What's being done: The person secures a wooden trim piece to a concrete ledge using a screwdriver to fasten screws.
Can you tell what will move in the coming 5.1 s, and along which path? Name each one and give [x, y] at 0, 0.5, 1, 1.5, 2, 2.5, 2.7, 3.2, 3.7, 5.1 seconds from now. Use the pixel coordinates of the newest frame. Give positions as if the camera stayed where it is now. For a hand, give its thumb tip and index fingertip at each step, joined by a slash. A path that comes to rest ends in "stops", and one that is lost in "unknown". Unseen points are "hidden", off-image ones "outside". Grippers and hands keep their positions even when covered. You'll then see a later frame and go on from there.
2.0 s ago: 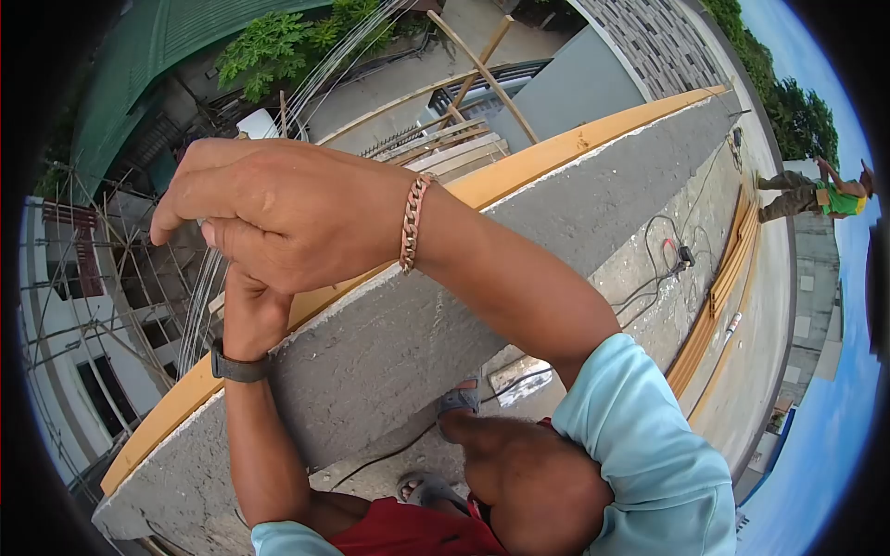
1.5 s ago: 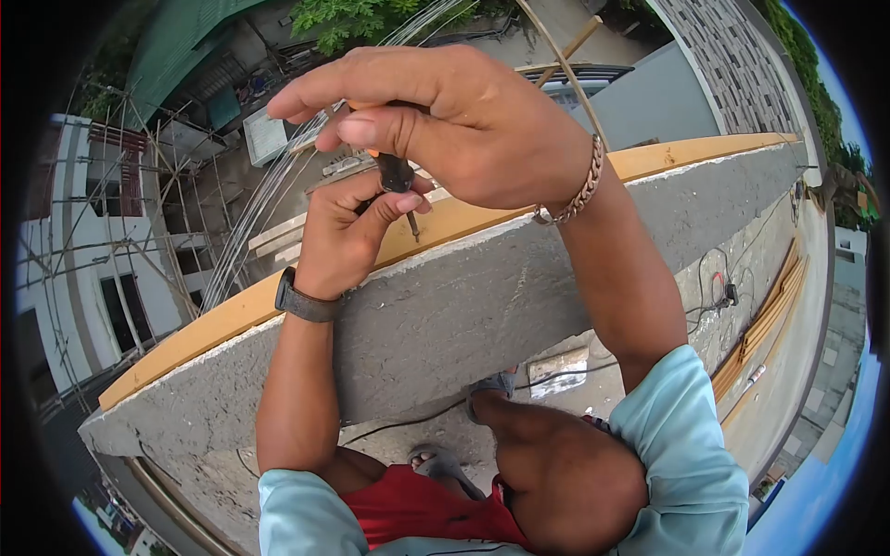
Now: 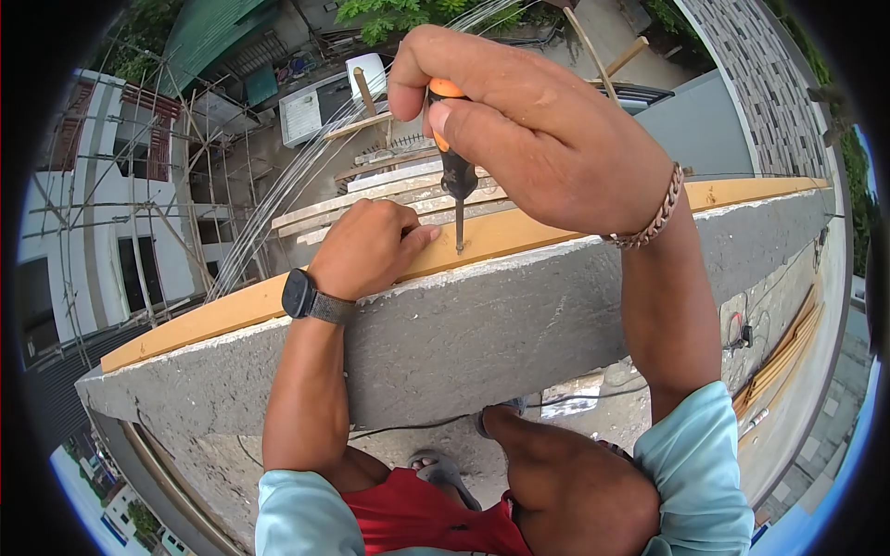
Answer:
black and orange screwdriver: [456, 167] [465, 160] [438, 147] [457, 193] [482, 183] [475, 175] [493, 165] [472, 166] [474, 158] [464, 177]
left hand: [433, 227]/[408, 237] [437, 245]/[405, 246] [426, 232]/[410, 243] [421, 234]/[405, 246] [419, 239]/[402, 246] [455, 244]/[443, 214] [491, 228]/[477, 200] [483, 216]/[479, 217] [474, 202]/[472, 209] [472, 209]/[474, 213]
right hand: [427, 125]/[422, 111] [445, 125]/[470, 113] [400, 162]/[434, 116] [471, 188]/[476, 138] [492, 187]/[508, 137] [439, 131]/[497, 124] [492, 100]/[502, 86] [449, 128]/[490, 102] [461, 113]/[471, 89] [447, 129]/[451, 102]

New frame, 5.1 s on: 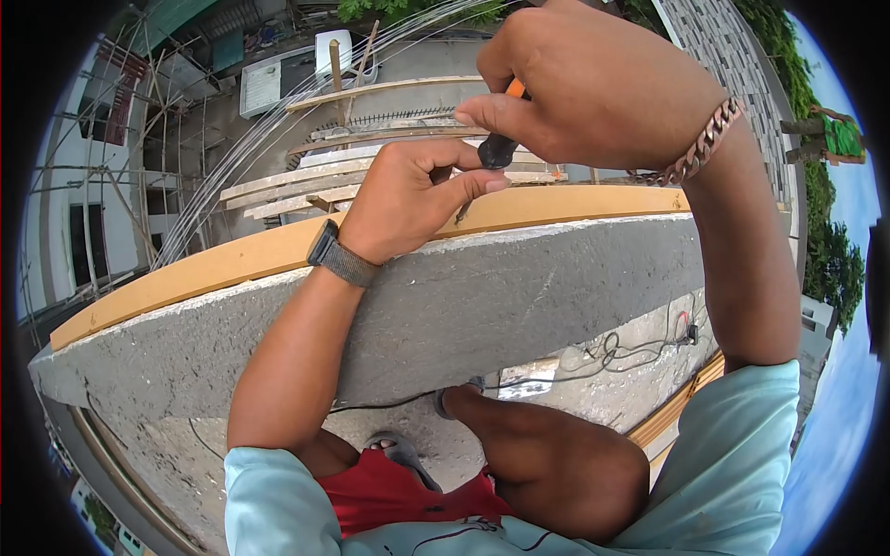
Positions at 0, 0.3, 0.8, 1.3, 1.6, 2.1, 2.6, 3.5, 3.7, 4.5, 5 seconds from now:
black and orange screwdriver: [498, 146] [487, 136] [497, 142] [485, 136] [489, 136] [475, 138] [464, 121] [438, 94] [436, 97] [437, 88] [447, 88]
left hand: [488, 180]/[483, 185] [489, 176]/[479, 182] [486, 190]/[482, 195] [482, 197]/[478, 195] [485, 192]/[480, 190] [476, 201]/[476, 199] [476, 192]/[471, 190] [454, 157]/[446, 160] [449, 158]/[446, 154] [450, 149]/[446, 142] [450, 150]/[449, 143]
right hand: [513, 97]/[522, 75] [482, 105]/[492, 88] [505, 101]/[504, 81] [510, 81]/[505, 59] [503, 105]/[496, 76] [482, 89]/[473, 66] [503, 81]/[487, 73] [468, 225]/[468, 220] [465, 223]/[476, 219] [470, 225]/[480, 216] [465, 220]/[473, 214]

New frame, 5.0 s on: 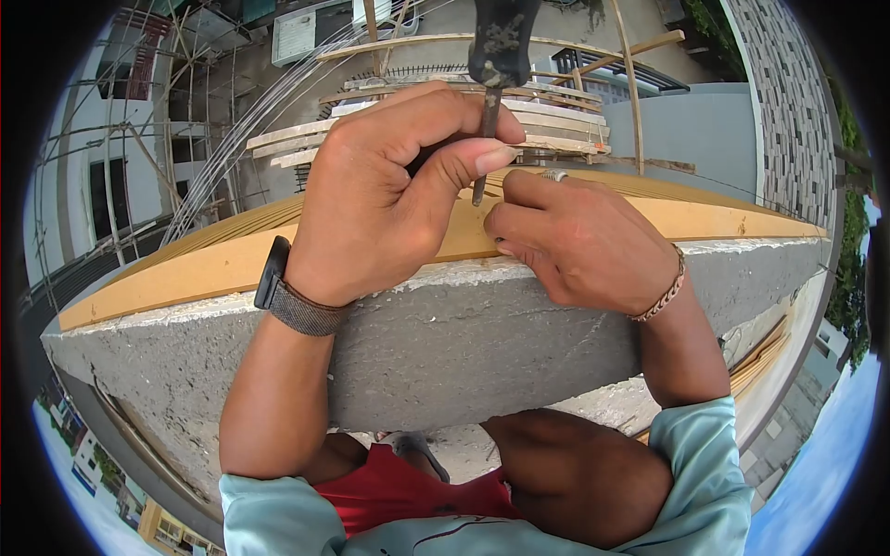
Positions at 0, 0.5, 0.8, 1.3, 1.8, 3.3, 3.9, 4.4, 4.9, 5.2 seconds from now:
black and orange screwdriver: [501, 53] [501, 53] [492, 63] [475, 73] [503, 99] [558, 91] [580, 119] [592, 143] [596, 196] [604, 162]
left hand: [499, 153]/[498, 137] [501, 153]/[495, 142] [477, 147]/[469, 145] [463, 152]/[457, 170] [462, 170]/[441, 186] [531, 176]/[513, 193] [533, 195]/[518, 206] [533, 201]/[524, 215] [532, 213]/[549, 214] [537, 210]/[545, 212]

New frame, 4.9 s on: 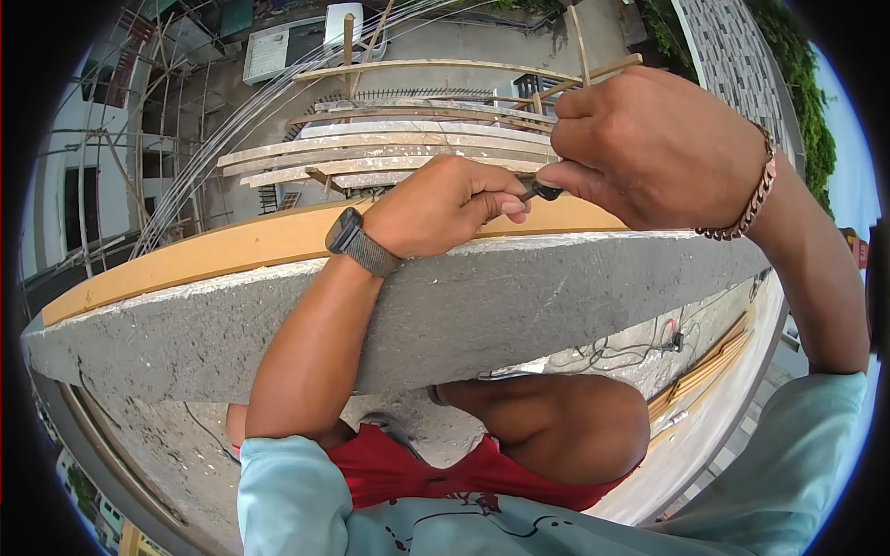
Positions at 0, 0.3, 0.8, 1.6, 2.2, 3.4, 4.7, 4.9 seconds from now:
black and orange screwdriver: [551, 185] [555, 163] [557, 172] [539, 161] [554, 165] [563, 174] [545, 149] [543, 144]
left hand: [508, 201]/[519, 203] [511, 199]/[516, 202] [519, 199]/[518, 205] [428, 199]/[448, 196] [520, 198]/[520, 186] [531, 208]/[515, 209] [527, 199]/[504, 207] [527, 196]/[506, 205]
right hand: [571, 171]/[594, 150] [553, 166]/[572, 142] [570, 168]/[616, 158] [560, 169]/[570, 144] [552, 160]/[604, 163] [575, 179]/[609, 161] [532, 136]/[591, 142] [553, 155]/[577, 122]

